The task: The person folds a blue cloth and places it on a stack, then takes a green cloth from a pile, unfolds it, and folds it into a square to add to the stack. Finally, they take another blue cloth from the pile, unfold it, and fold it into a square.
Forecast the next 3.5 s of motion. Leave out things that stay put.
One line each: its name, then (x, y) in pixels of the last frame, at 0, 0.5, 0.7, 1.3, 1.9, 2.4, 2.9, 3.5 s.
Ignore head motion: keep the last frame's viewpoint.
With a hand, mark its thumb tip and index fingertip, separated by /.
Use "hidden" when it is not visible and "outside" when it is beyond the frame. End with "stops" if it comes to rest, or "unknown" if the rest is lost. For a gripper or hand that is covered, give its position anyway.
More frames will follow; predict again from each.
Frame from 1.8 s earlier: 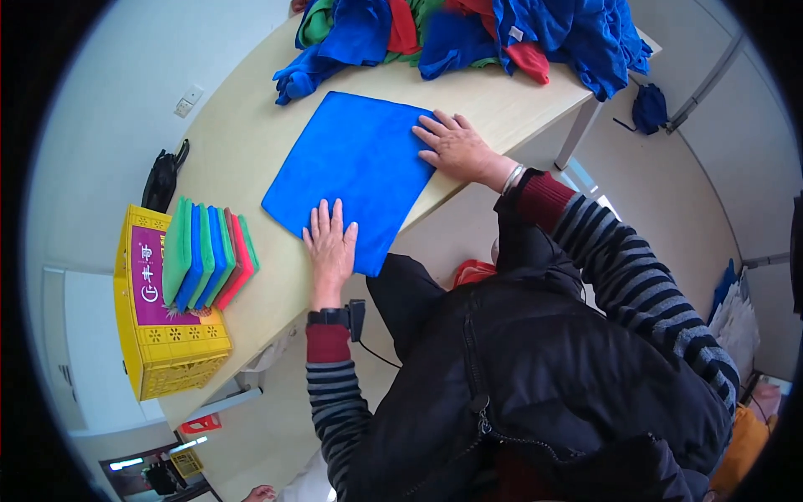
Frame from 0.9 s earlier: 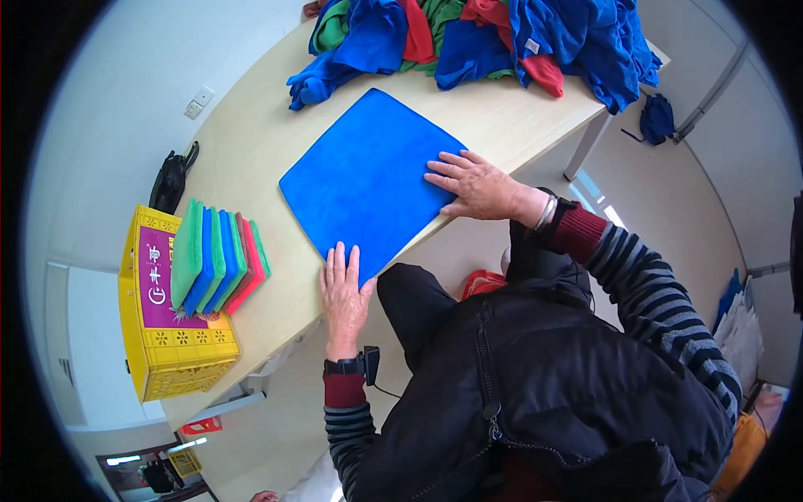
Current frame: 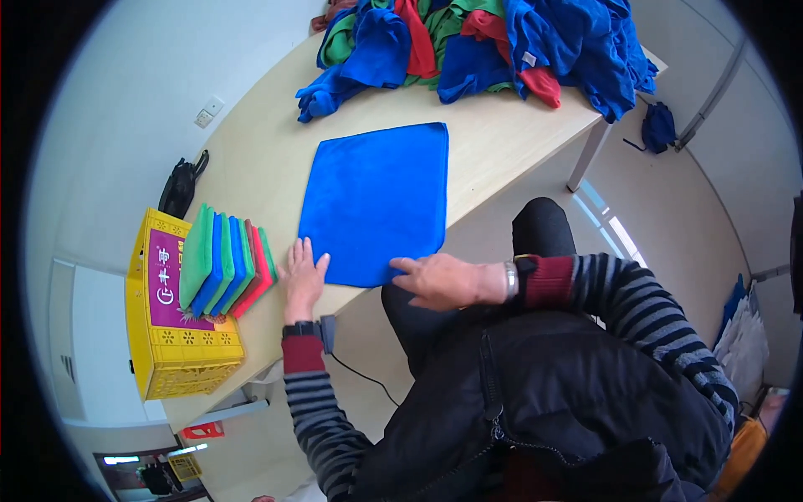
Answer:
blue cloth: (376, 201) (372, 205) (371, 199) (390, 197) (386, 214) (380, 200) (370, 200) (371, 203)
left hand: (325, 255)/(305, 238) (369, 246)/(343, 228) unknown
right hand: (417, 298)/(401, 277) (416, 170)/(407, 145) (430, 175)/(426, 146) (484, 210)/(455, 181) (484, 198)/(471, 190) (418, 139)/(429, 139) (427, 147)/(434, 141) (434, 150)/(440, 146)

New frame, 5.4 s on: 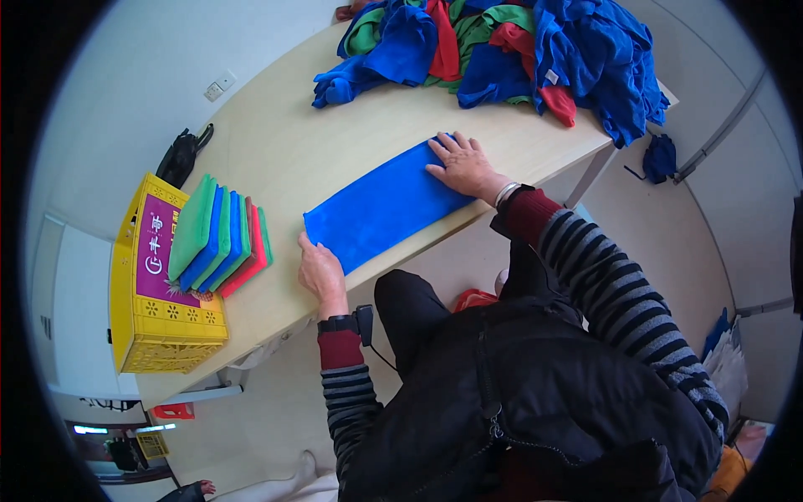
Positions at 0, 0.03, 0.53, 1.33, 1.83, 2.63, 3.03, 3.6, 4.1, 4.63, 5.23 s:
blue cloth: (385, 203) (385, 202) (388, 204) (385, 203) (385, 204) (397, 196) (408, 187) (409, 190) (406, 191) (400, 194) (397, 205)
left hand: (317, 245)/(303, 236) (318, 246)/(304, 236) (365, 222)/(346, 201) (359, 222)/(339, 201) (329, 234)/(316, 239) (348, 175)/(347, 169) (420, 158)/(414, 162) (389, 204)/(379, 190) (397, 222)/(378, 194) (402, 228)/(374, 203) (394, 208)/(369, 185)
right hand: (427, 168)/(431, 142) (430, 166)/(434, 140) (405, 194)/(400, 166) (387, 205)/(381, 176) (383, 202)/(379, 178) (381, 234)/(371, 207) (413, 278)/(401, 246) (420, 270)/(404, 239) (394, 250)/(387, 231) (408, 180)/(405, 158) (388, 177)/(381, 161)

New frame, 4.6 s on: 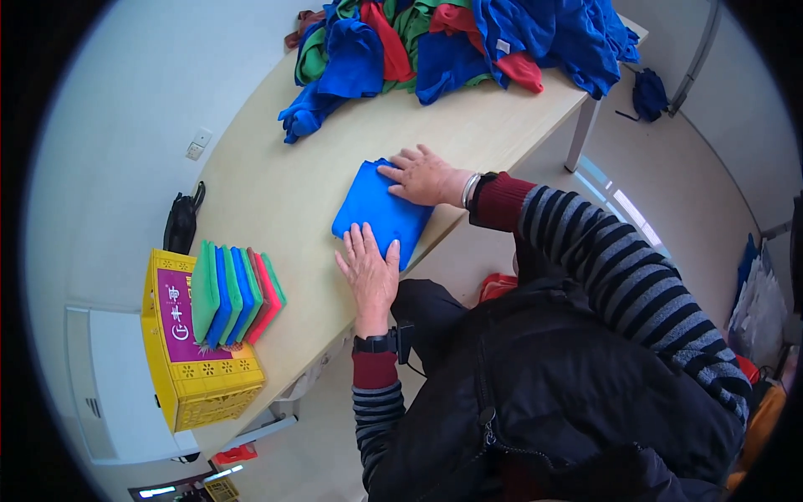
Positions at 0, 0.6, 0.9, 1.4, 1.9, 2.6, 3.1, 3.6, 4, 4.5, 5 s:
left hand: (394, 244)/(361, 226) (382, 227)/(352, 210) (412, 248)/(385, 228) (389, 246)/(381, 231) (390, 271)/(384, 250) (392, 272)/(387, 257) (385, 231)/(370, 212) (389, 231)/(362, 217) (369, 227)/(345, 213) (364, 223)/(340, 210) (377, 259)/(363, 254)
right hand: (388, 196)/(380, 174) (369, 197)/(359, 182) (373, 198)/(363, 178) (381, 216)/(368, 193) (380, 217)/(366, 196) unknown

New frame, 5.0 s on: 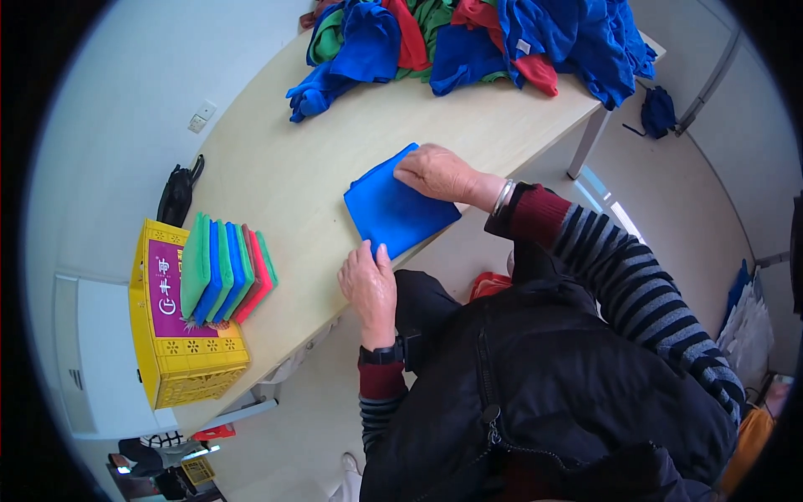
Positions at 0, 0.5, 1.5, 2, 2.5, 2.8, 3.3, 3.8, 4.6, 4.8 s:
blue cloth: (400, 203) (401, 202) (399, 201) (398, 202) (399, 203) (398, 199) (396, 204) (393, 192) (409, 189) (404, 198)
left hand: (375, 244)/(362, 238) (394, 195)/(372, 178) (400, 196)/(379, 178) (398, 201)/(369, 183) (386, 204)/(354, 190) (401, 196)/(376, 179) (390, 197)/(363, 185) (408, 200)/(379, 187) (409, 201)/(381, 184) (374, 225)/(352, 213)
right hand: (400, 191)/(394, 176) (394, 195)/(388, 166) (397, 202)/(389, 174) (402, 198)/(398, 165) (404, 190)/(405, 154) (392, 205)/(382, 178) (395, 205)/(383, 180) (416, 202)/(399, 177) (412, 186)/(394, 167) (402, 181)/(384, 161)

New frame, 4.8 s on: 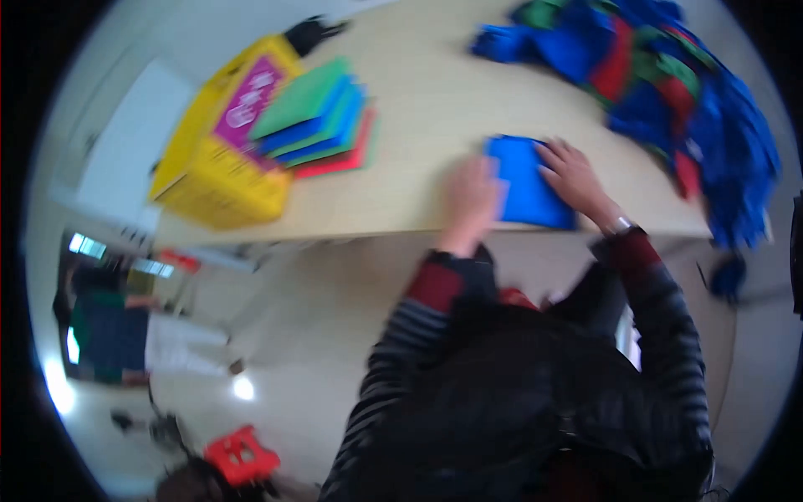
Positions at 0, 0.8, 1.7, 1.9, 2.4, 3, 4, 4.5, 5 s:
left hand: (492, 185)/(479, 161) (522, 235)/(532, 199) (510, 234)/(521, 213) (505, 233)/(515, 213) (511, 234)/(521, 214) (539, 256)/(553, 227) (527, 165)/(533, 141) (550, 172)/(560, 151) (483, 150)/(480, 122)
right hand: (538, 168)/(534, 142) (520, 174)/(515, 146) (557, 149)/(564, 129) (511, 182)/(508, 153) (567, 164)/(575, 144) (499, 183)/(504, 152) (539, 243)/(543, 205) (546, 239)/(545, 207) (553, 238)/(550, 206)

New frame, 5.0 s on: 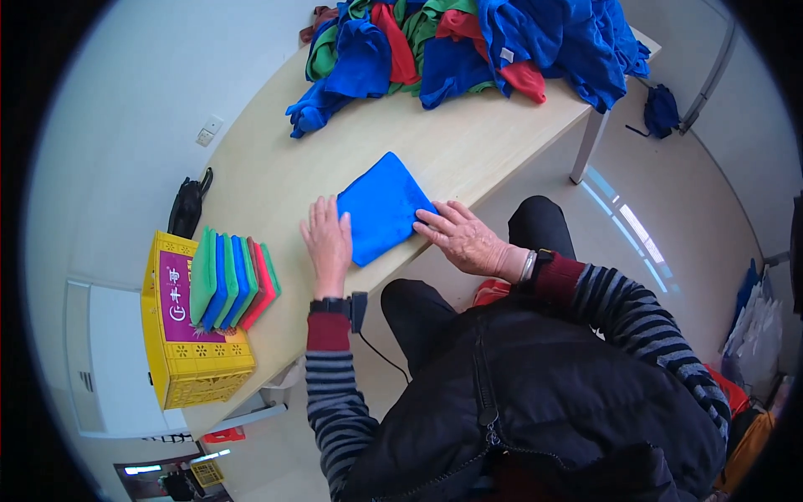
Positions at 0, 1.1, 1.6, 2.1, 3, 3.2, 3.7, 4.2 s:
blue cloth: (381, 208) (383, 206) (385, 210) (385, 224) (164, 269) (172, 276) (191, 280) (191, 281)
left hand: (344, 217)/(327, 196) (381, 216)/(359, 201) (372, 250)/(353, 239) (387, 281)/(403, 273) (146, 299)/(152, 282) (154, 297)/(158, 286) (183, 304)/(181, 302) (307, 147)/(305, 147)
right hand: (442, 243)/(415, 223) (381, 213)/(369, 190) (382, 189)/(373, 164) (374, 219)/(365, 195) (420, 222)/(407, 203) (415, 225)/(402, 206) (424, 221)/(410, 201) (451, 172)/(447, 151)

